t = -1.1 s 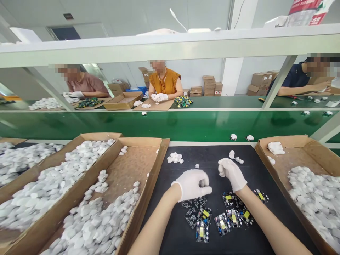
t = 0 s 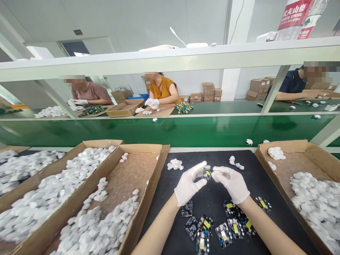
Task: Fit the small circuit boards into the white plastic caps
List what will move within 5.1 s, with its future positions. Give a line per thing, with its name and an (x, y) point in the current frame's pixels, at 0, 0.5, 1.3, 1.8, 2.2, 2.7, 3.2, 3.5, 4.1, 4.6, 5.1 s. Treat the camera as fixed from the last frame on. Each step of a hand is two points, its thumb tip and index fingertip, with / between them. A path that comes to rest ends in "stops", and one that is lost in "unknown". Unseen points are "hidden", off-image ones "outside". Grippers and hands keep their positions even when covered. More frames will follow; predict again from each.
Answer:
small black circuit board with yellow transformer: (207, 174) (208, 175) (206, 181) (211, 173) (209, 178) (209, 184) (207, 186) (210, 188) (209, 193) stops
white plastic cap: (215, 175) (212, 178) (211, 185) (207, 180) (210, 182) (214, 186) (212, 188) stops
left hand: (208, 181)/(207, 163) (208, 178)/(210, 165) (203, 174)/(210, 168) (205, 172)/(206, 167) (212, 184)/(210, 169) (218, 198)/(212, 172) (217, 194)/(216, 179) (220, 199)/(219, 180) (221, 201)/(221, 185) (219, 197)/(217, 180) (221, 204)/(216, 184)
right hand: (213, 173)/(212, 169) (214, 177)/(206, 171) (209, 186)/(203, 184) (218, 173)/(218, 177) (214, 180)/(215, 182) (213, 182)/(215, 190) (212, 184)/(208, 193) (209, 187)/(211, 195) (210, 191)/(213, 196) (210, 186)/(213, 195) (207, 194)/(217, 198)

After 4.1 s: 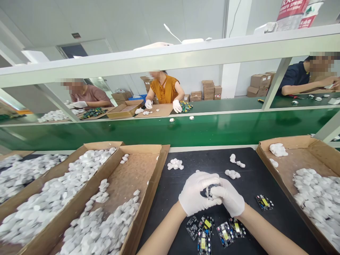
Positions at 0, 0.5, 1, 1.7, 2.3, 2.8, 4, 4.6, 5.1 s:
small black circuit board with yellow transformer: (209, 192) (206, 188) (207, 190) (204, 186) (207, 185) (208, 190) (207, 186) stops
left hand: (222, 200)/(221, 184) (219, 196)/(218, 179) (221, 204)/(216, 183) (215, 192)/(216, 181) (211, 185)/(217, 183) (221, 199)/(221, 181) (217, 194)/(216, 176) (221, 201)/(217, 176) (219, 192)/(215, 176)
right hand: (210, 190)/(213, 195) (210, 185)/(213, 194) (207, 193)/(217, 198) (211, 185)/(206, 188) (206, 187)/(209, 190) (210, 188)/(211, 194) (213, 178)/(211, 189) (214, 178)/(212, 185) (208, 186)/(209, 188)

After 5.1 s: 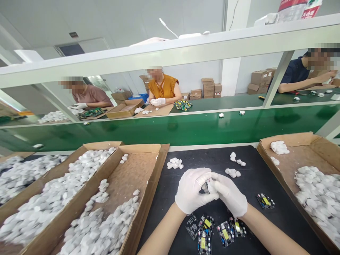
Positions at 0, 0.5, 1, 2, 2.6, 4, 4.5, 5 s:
small black circuit board with yellow transformer: (206, 187) (208, 188) (209, 188) (207, 183) (210, 186) (206, 180) (203, 185) (205, 190)
white plastic cap: (211, 186) (213, 186) (214, 186) (211, 181) (213, 185) (210, 180) (207, 184) (210, 189)
left hand: (219, 192)/(215, 175) (221, 199)/(216, 174) (221, 206)/(219, 178) (214, 186)/(212, 171) (222, 196)/(218, 175) (213, 189)/(209, 163) (212, 190)/(216, 174) (215, 196)/(220, 178)
right hand: (208, 185)/(208, 187) (207, 183)/(211, 188) (208, 188)/(208, 197) (209, 178)/(206, 184) (208, 181)/(210, 185) (213, 180)/(213, 182) (212, 180)/(210, 186) (212, 179)/(210, 190)

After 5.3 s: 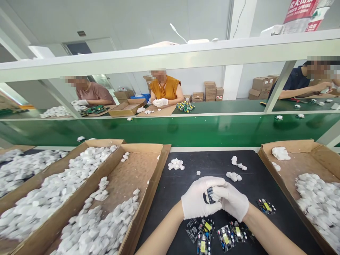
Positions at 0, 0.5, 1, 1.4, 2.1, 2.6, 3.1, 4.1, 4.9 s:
small black circuit board with yellow transformer: (210, 195) (210, 193) (212, 187) (211, 186) (216, 145) (230, 146) stops
white plastic cap: (215, 196) (214, 194) (216, 186) (215, 188) (215, 144) (230, 145) stops
left hand: (218, 204)/(226, 183) (220, 207)/(221, 174) (216, 194)/(219, 177) (217, 195)/(219, 174) (188, 174)/(188, 162) (200, 176)/(206, 174) (206, 172)/(208, 169) (212, 185)/(220, 179) (216, 190)/(216, 182)
right hand: (211, 190)/(208, 190) (215, 181)/(214, 196) (217, 178)/(213, 192) (218, 180)/(211, 193) (215, 144)/(219, 146) (222, 155)/(227, 156) (222, 170)/(219, 167) (211, 185)/(213, 185) (211, 187)/(208, 188)

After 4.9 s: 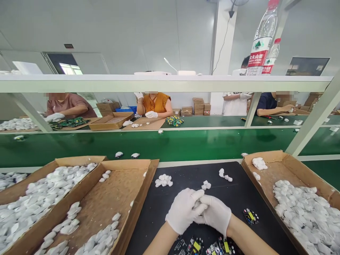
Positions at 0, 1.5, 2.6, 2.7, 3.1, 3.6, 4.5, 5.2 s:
small black circuit board with yellow transformer: hidden (197, 203) (203, 194) (204, 196) (200, 195) (194, 197) (197, 197) (199, 199)
white plastic cap: hidden (207, 185) (207, 189) (208, 190) (204, 188) (199, 197) (203, 196) (204, 199)
left hand: (203, 203)/(203, 195) (195, 206)/(202, 194) (204, 207)/(203, 181) (202, 205)/(206, 185) (201, 202)/(198, 191) (197, 195)/(194, 194) (204, 201)/(201, 183) (205, 202)/(203, 193)
right hand: (199, 200)/(196, 201) (209, 179)/(207, 175) (206, 186)/(202, 177) (207, 186)/(202, 178) (204, 188)/(203, 185) (198, 198)/(197, 194) (203, 197)/(196, 183) (202, 200)/(198, 197)

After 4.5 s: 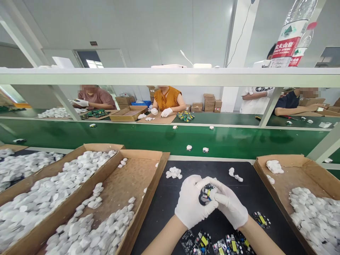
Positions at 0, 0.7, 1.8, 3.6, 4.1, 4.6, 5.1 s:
small black circuit board with yellow transformer: (207, 193) (210, 196) (210, 200) (211, 198) (209, 198) (209, 192) (210, 198)
white plastic cap: (213, 193) (214, 197) (216, 201) (216, 198) (214, 199) (213, 194) (213, 199)
left hand: (214, 199)/(212, 180) (215, 200)/(213, 190) (217, 206)/(216, 188) (212, 200)/(216, 187) (216, 204)/(214, 188) (215, 203)/(207, 177) (215, 206)/(216, 184)
right hand: (214, 195)/(207, 179) (213, 197)/(209, 194) (219, 188)/(210, 189) (208, 198)/(207, 196) (213, 194)/(210, 197) (215, 192)/(211, 193) (211, 198)/(216, 206)

